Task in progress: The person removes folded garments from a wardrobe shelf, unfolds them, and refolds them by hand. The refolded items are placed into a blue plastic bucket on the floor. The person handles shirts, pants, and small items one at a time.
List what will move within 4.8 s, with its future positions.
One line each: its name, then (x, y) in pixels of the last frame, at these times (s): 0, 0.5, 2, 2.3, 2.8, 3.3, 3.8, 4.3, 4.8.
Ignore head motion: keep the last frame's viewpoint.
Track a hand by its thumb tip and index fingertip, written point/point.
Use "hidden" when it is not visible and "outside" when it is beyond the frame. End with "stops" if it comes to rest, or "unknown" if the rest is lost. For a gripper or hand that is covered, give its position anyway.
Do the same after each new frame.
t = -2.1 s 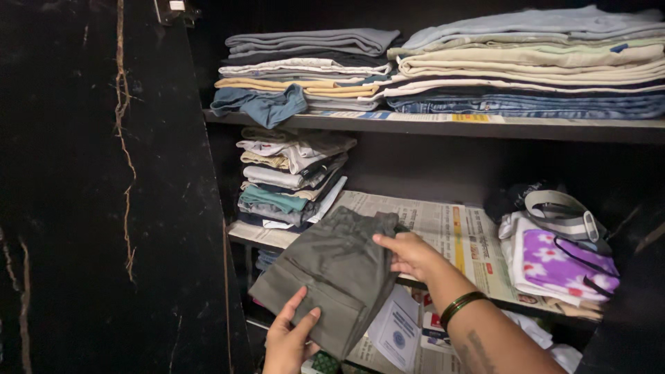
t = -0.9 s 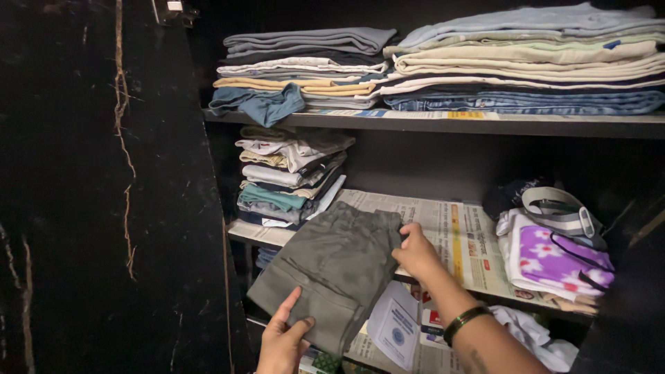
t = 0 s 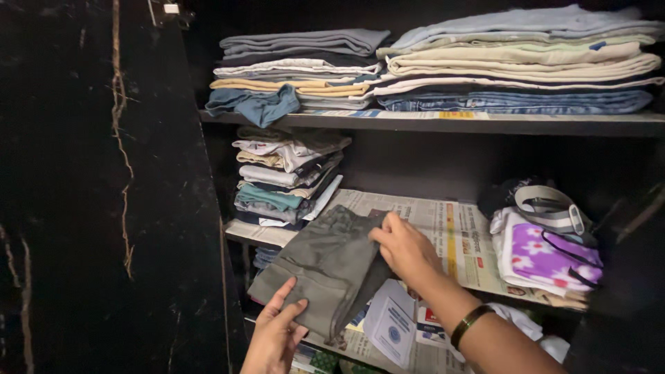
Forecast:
olive gray folded pants: (325, 269) (325, 266) (330, 264) (329, 256) (383, 235) (381, 228) (380, 224) (388, 225) (387, 221)
left hand: (303, 304)/(296, 280) (299, 302)/(294, 279) (303, 301)/(292, 279) (301, 291)/(297, 250) (340, 248)/(344, 209) (394, 244)/(391, 243) (397, 245)/(391, 242) (388, 234)/(383, 234) (394, 238)/(387, 238)
right hand: (383, 247)/(373, 238) (367, 249)/(367, 237) (385, 270)/(387, 265) (402, 240)/(405, 225) (453, 229)/(464, 217) (440, 253)/(442, 241) (415, 250)/(413, 245) (410, 252)/(396, 244) (412, 251)/(400, 246)

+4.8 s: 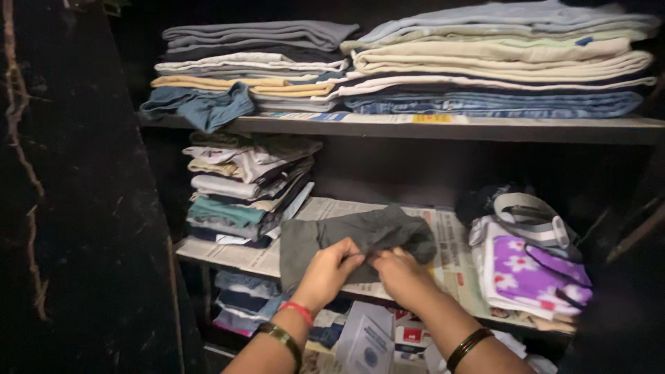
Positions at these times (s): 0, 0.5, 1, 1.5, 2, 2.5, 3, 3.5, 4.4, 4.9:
left hand: (362, 258)/(354, 257) (366, 275)/(363, 268) (364, 281)/(362, 273) (363, 279)/(361, 272) (363, 280)/(360, 273) (361, 278)/(358, 273) (354, 262)/(350, 257) (355, 268)/(367, 253) (421, 282)/(398, 248) (420, 281)/(383, 251)
right hand: (385, 269)/(372, 263) (424, 241)/(421, 229) (421, 261)/(413, 252) (422, 252)/(438, 238) (416, 230)/(423, 217) (409, 249)/(411, 222) (408, 247)/(418, 217) (401, 249)/(404, 247) (415, 231)/(417, 224) (420, 233)/(423, 222)

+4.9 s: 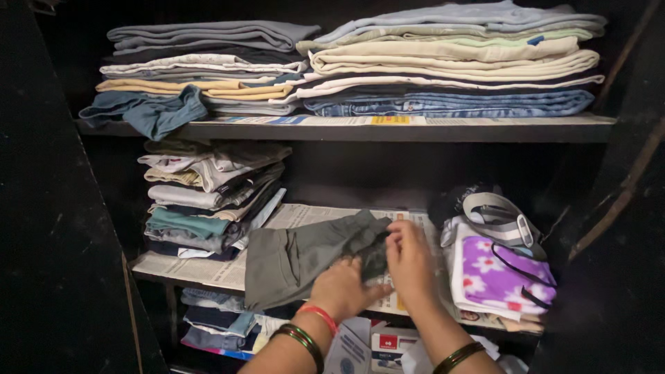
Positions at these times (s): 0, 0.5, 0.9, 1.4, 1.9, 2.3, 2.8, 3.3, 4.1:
left hand: (391, 290)/(354, 258) (384, 288)/(349, 254) (381, 285)/(354, 255) (383, 286)/(354, 249) (378, 278)/(357, 254) (381, 278)/(354, 249) (382, 282)/(353, 268) stops
right hand: (390, 239)/(393, 227) (380, 268)/(372, 266) (383, 266)/(373, 263) (384, 270)/(378, 272) (380, 219)/(395, 206) (367, 238)/(373, 211) (387, 236)/(390, 229) (359, 254)/(360, 246) (363, 252)/(353, 243)

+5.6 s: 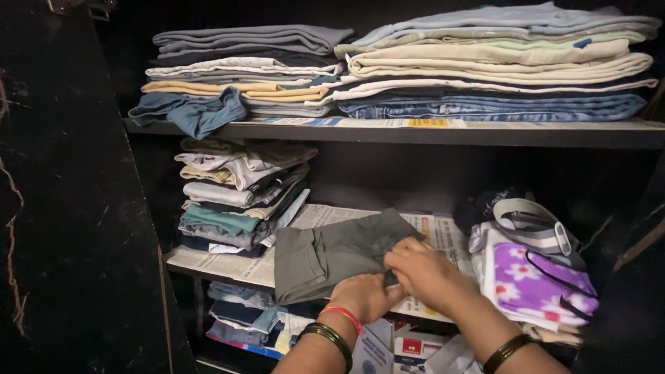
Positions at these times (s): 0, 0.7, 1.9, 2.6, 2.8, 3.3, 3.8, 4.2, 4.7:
left hand: (410, 288)/(382, 279) (408, 295)/(378, 292) (396, 306)/(392, 271) (273, 295)/(257, 280) (290, 294)/(274, 279) (295, 298)/(276, 276) (294, 302)/(273, 291) (291, 299)/(280, 293) (283, 294)/(280, 297)
right hand: (398, 272)/(393, 268) (399, 275)/(396, 271) (380, 257)/(389, 235) (376, 262)/(385, 237) (375, 264)/(383, 240) (377, 263)/(386, 240) (301, 272)/(320, 271) (300, 278)/(323, 273) (303, 298)/(307, 260)

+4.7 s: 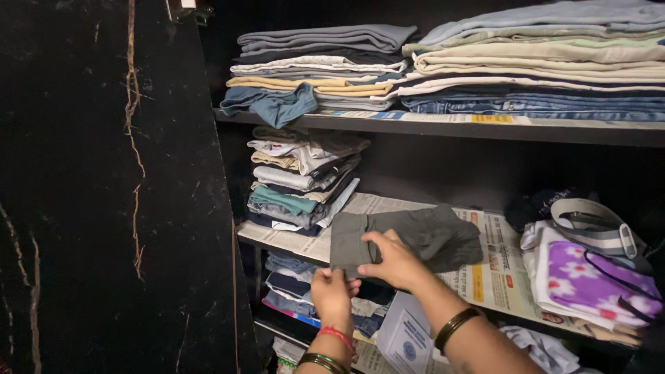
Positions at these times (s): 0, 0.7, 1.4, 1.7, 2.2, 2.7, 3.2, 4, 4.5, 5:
olive gray folded pants: (403, 237) (403, 234) (400, 229) (401, 233) (400, 232) (401, 223) stops
left hand: (340, 269)/(337, 271) (340, 272)/(331, 266) (391, 252)/(386, 234) (398, 257)/(388, 232) (408, 265)/(386, 233) (420, 234)/(419, 227) (420, 232)/(427, 217) (425, 250)/(438, 231) (417, 231)/(425, 217) (419, 234)/(427, 221)
right hand: (362, 272)/(365, 239) (378, 263)/(369, 257) (409, 255)/(403, 249) (447, 245)/(438, 229) (445, 245)/(441, 230) (437, 247)/(438, 244) (432, 251)/(434, 237) (452, 250)/(455, 237) (439, 251)/(438, 248) (435, 252)/(434, 247)

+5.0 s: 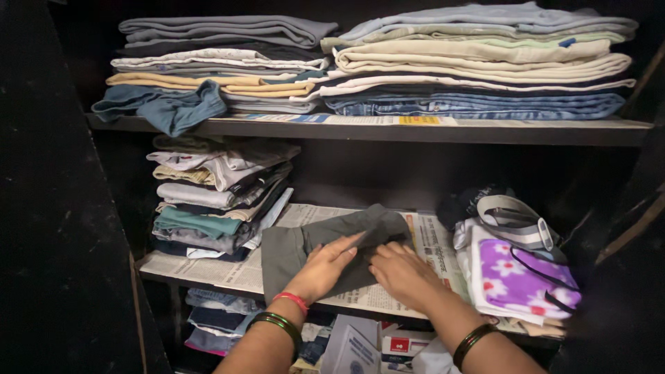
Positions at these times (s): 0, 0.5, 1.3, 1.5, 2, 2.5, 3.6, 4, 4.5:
olive gray folded pants: (331, 243) (329, 242) (331, 242) (332, 239) (320, 243) (330, 258) (330, 253) (331, 259) (336, 258)
left hand: (354, 252)/(362, 235) (357, 257)/(367, 240) (369, 281)/(380, 260) (374, 287)/(379, 260) (378, 300)/(381, 265) (348, 236)/(351, 239) (280, 292)/(259, 274) (275, 310)/(268, 292) (305, 309)/(298, 280)
right hand: (372, 270)/(371, 263) (365, 266)/(366, 259) (393, 231)/(407, 227) (399, 234)/(410, 229) (347, 223)/(341, 218) (357, 237)/(357, 223) (356, 236)/(358, 222) (357, 238)/(360, 228) (359, 238)/(360, 230)

